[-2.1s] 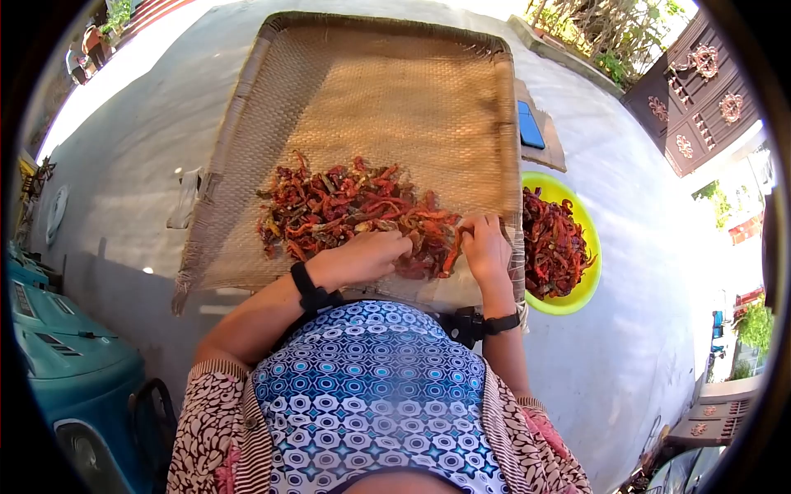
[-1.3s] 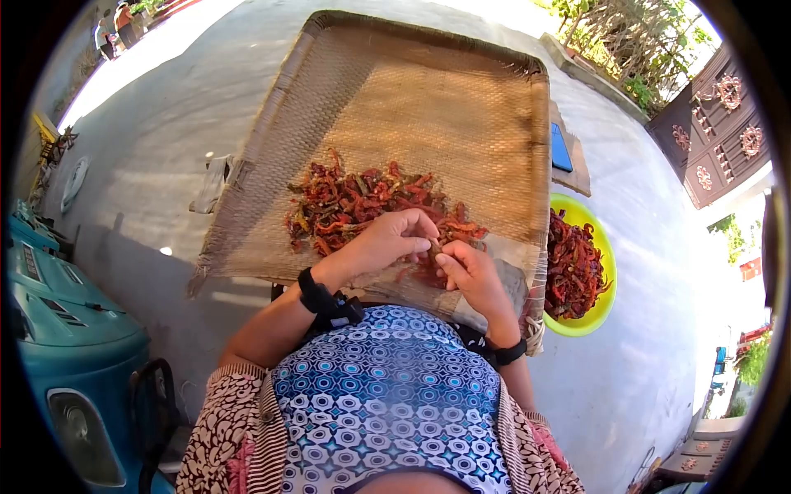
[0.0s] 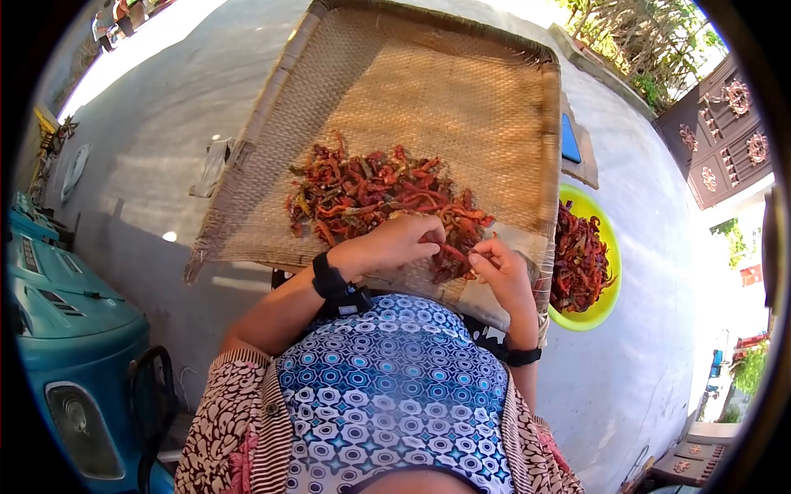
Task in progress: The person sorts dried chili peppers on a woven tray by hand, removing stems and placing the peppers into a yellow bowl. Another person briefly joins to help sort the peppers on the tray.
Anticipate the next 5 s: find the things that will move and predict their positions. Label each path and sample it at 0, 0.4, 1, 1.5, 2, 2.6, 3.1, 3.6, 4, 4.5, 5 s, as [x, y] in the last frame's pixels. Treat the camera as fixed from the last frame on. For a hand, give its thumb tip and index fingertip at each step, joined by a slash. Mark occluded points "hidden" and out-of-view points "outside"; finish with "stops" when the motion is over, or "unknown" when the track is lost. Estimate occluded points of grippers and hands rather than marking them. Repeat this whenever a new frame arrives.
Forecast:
small tan dried chili: hidden hidden [451, 291] [454, 293] [531, 256] hidden hidden hidden hidden hidden hidden
orange-red dried chili: hidden hidden hidden hidden hidden hidden hidden hidden [464, 223] [423, 219] [413, 223]
left hand: [433, 252]/[438, 243] [433, 262]/[442, 256] [446, 258]/[453, 247] [433, 280]/[439, 273] [430, 230]/[426, 221] [425, 240]/[424, 233] [413, 216]/[418, 209] [410, 219]/[414, 215] [416, 225]/[418, 218] [422, 216]/[422, 214] [409, 208]/[412, 212]
right hand: [473, 256]/[474, 253] [581, 249]/[571, 240] [479, 260]/[485, 266] [465, 293]/[471, 283] [530, 266]/[536, 260] [441, 231]/[441, 227] [580, 239]/[588, 236] [466, 232]/[470, 209] [463, 234]/[468, 219] [421, 230]/[423, 220] [422, 221]/[423, 215]

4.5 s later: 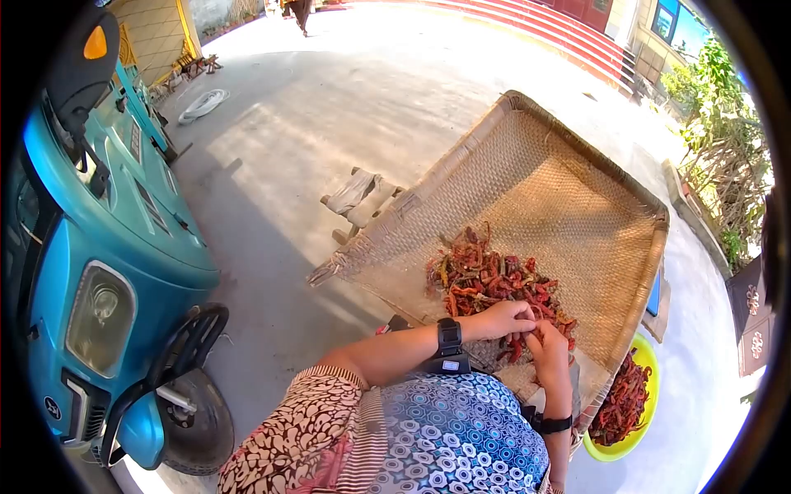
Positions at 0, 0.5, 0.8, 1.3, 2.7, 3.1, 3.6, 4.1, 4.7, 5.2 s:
orange-red dried chili: [533, 327] [526, 328] [588, 333] [631, 350] hidden hidden hidden hidden hidden hidden
thin brown dried chili: hidden hidden hidden hidden [534, 318] [562, 325] hidden hidden hidden hidden
left hand: [533, 325]/[531, 322] [527, 315]/[527, 319] [525, 318]/[528, 319] [525, 322]/[528, 321] [530, 314]/[526, 323] [529, 313]/[524, 322] [530, 314]/[523, 325] [530, 316]/[526, 324] [531, 286]/[533, 293] [514, 319]/[519, 309]
right hand: [529, 336]/[533, 328] [534, 329]/[535, 324] [591, 342]/[593, 336] [632, 359]/[636, 352] [540, 328]/[539, 322] [565, 332]/[568, 324] [574, 349]/[582, 341] [629, 372]/[635, 367] [521, 347]/[533, 339] [586, 339]/[588, 338]

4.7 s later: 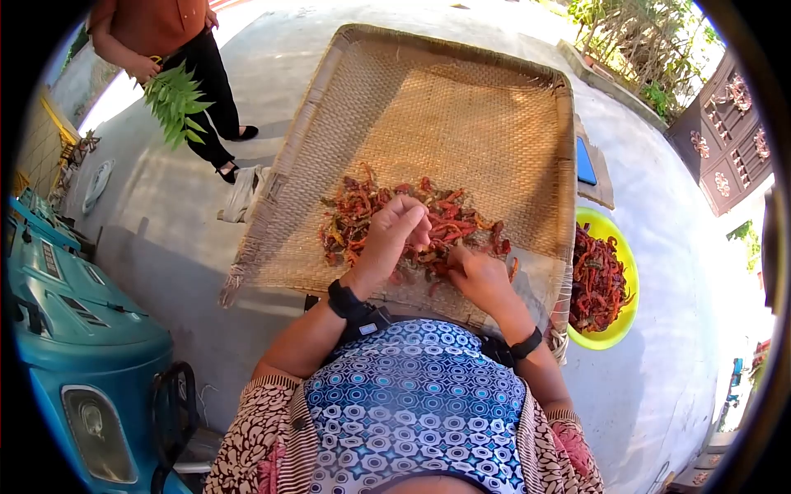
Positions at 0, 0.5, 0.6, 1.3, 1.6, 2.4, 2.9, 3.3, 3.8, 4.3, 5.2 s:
long orange dried chili: [513, 269] [513, 269] [513, 269] [513, 269] [513, 269] [513, 269] [513, 269] [499, 283] [535, 264] hidden hidden
bright red dried chili: hidden [507, 244] [548, 244] hidden hidden hidden hidden hidden hidden hidden hidden
small brownish dried chili: hidden hidden hidden [446, 248] [480, 252] hidden hidden hidden hidden hidden hidden
small red dried chili: hidden hidden hidden hidden hidden [455, 260] [581, 267] hidden hidden hidden hidden
left hand: [416, 209]/[423, 216] [425, 249]/[426, 236] [425, 247]/[424, 237] [444, 240]/[440, 238] [437, 246]/[433, 239] [448, 261]/[445, 256] [432, 268]/[436, 262] [434, 228]/[436, 220] [430, 226]/[425, 228] [452, 254]/[449, 251] [441, 257]/[438, 250]
right hand: [447, 274]/[457, 260] [514, 239]/[516, 236] [554, 239]/[556, 236] [453, 256]/[459, 249] [483, 262]/[487, 258] [456, 268]/[459, 265] [579, 274]/[585, 264] [509, 283]/[508, 278] [543, 270]/[544, 264] [458, 273]/[463, 262] [495, 244]/[501, 231]

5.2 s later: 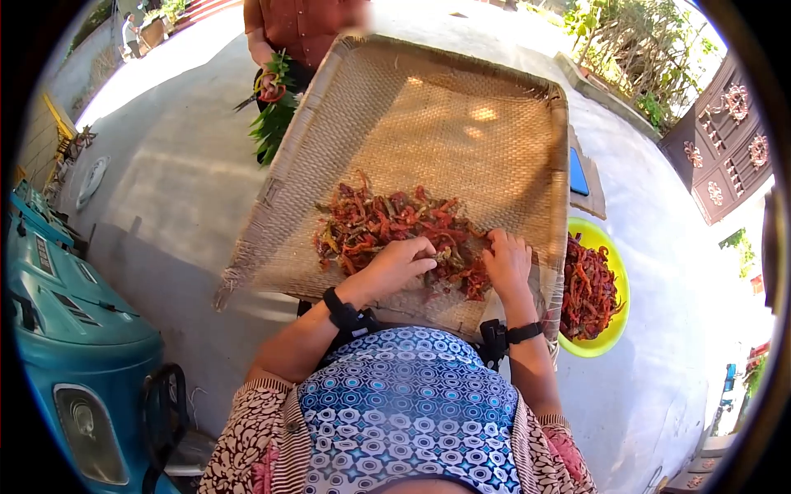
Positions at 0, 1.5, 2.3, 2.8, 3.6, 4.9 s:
curled orange dried chili: hidden hidden hidden [479, 253] [481, 236] [484, 235]
left hand: [435, 265]/[432, 258] [443, 314]/[466, 303] [453, 302]/[461, 301] [427, 245]/[431, 233] [427, 248]/[429, 243] [445, 249]/[445, 249]
right hand: [488, 252]/[494, 240] [551, 243]/[545, 242] [479, 263]/[490, 251] [481, 256]/[484, 253] [489, 244]/[486, 241] [459, 260]/[456, 258]

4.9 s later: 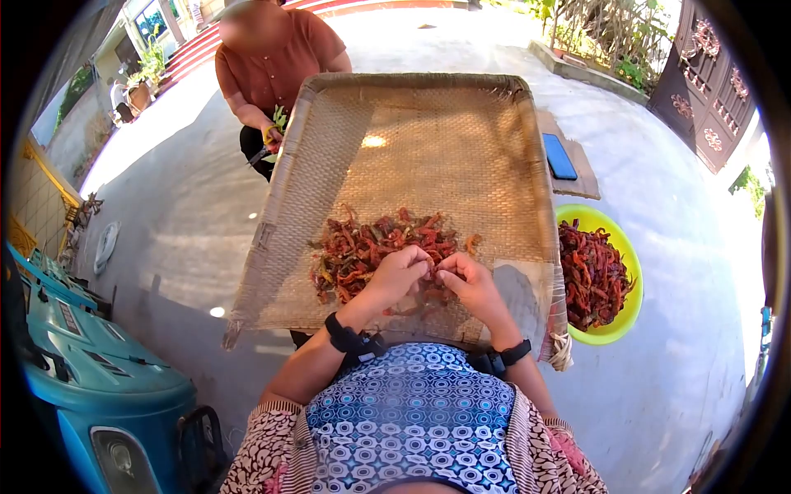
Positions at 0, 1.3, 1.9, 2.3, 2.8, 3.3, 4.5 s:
left hand: [428, 265]/[429, 265] [430, 266]/[430, 253] [400, 220]/[403, 213] [415, 273]/[412, 267] [343, 246]/[348, 233] [400, 256]/[399, 244] [398, 258]/[408, 256]
right hand: [441, 273]/[439, 271] [472, 262]/[470, 261] [471, 259]/[466, 257] [447, 268]/[443, 269] [531, 251]/[524, 245] [420, 264]/[421, 258] [550, 243]/[538, 237]

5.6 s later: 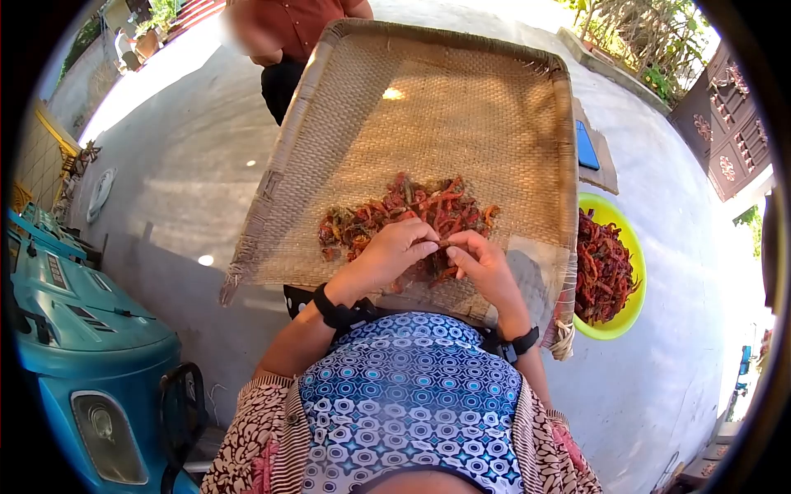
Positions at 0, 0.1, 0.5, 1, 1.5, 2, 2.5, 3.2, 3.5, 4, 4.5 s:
left hand: [431, 247]/[432, 243] [427, 242]/[428, 235] [394, 241]/[390, 234] [418, 243]/[417, 237] [403, 249]/[402, 239] [426, 232]/[425, 227] [381, 266]/[387, 257] [409, 242]/[405, 235] [426, 251]/[423, 240] [405, 236]/[396, 218] [393, 217]/[387, 213]
right hand: [449, 252]/[447, 242] [454, 248]/[450, 242] [601, 241]/[595, 227] [441, 242]/[436, 242] [577, 239]/[562, 228] [431, 259]/[431, 263] [592, 235]/[575, 218] [451, 254]/[445, 255] [435, 265]/[435, 263] [552, 229]/[542, 221] [454, 268]/[451, 254]

